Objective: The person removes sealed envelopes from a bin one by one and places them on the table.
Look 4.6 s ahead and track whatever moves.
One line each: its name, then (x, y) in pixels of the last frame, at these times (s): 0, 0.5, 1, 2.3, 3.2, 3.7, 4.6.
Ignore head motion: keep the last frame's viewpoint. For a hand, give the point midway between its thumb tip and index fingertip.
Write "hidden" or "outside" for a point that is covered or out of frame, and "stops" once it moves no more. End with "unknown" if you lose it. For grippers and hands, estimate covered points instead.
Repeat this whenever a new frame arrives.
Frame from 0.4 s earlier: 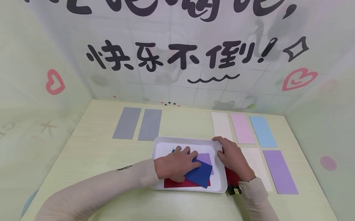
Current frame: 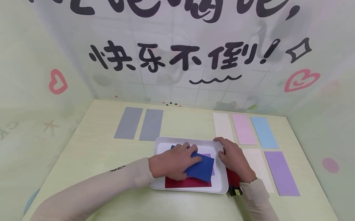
dark blue envelope: (192, 164) (186, 149) (160, 130) (105, 124) stops
purple envelope: (206, 157) (206, 157) (206, 157) (206, 157) (206, 157) (206, 157) (191, 166)
left hand: (190, 167) (183, 151) (156, 132) (104, 121) (116, 119) (151, 127) (184, 166)

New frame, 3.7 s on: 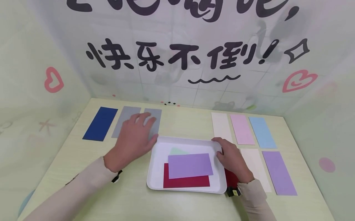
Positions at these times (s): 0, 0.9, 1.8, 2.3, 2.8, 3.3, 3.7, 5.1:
purple envelope: (190, 166) (190, 166) (193, 162) (191, 157) (167, 149) (134, 147) (102, 154) (80, 166)
left hand: (150, 127) (182, 166) (181, 165) (181, 161) (159, 155) (126, 153) (97, 159) (118, 151)

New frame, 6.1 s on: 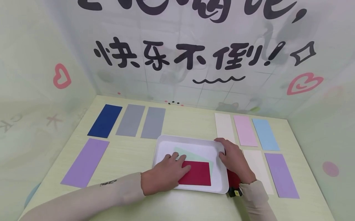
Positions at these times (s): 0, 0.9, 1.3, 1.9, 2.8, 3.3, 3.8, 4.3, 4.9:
dark red envelope: (188, 173) (188, 169) (187, 163) (173, 154) (130, 161) (117, 162) stops
left hand: (177, 173) (177, 170) (177, 165) (162, 161) (125, 166) (114, 167) (112, 166) (117, 163) (159, 152)

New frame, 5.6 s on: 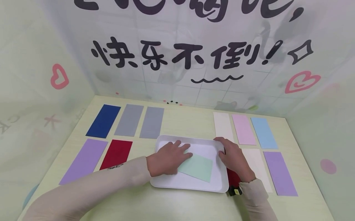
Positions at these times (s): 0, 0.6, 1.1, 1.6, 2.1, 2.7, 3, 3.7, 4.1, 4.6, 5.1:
mint green envelope: (190, 165) (191, 164) (191, 164) (193, 159) (179, 148) (150, 151) (143, 155) (136, 160) (138, 161) stops
left hand: (179, 161) (178, 163) (179, 161) (182, 161) (169, 155) (144, 158) (137, 162) (132, 166) (136, 168) stops

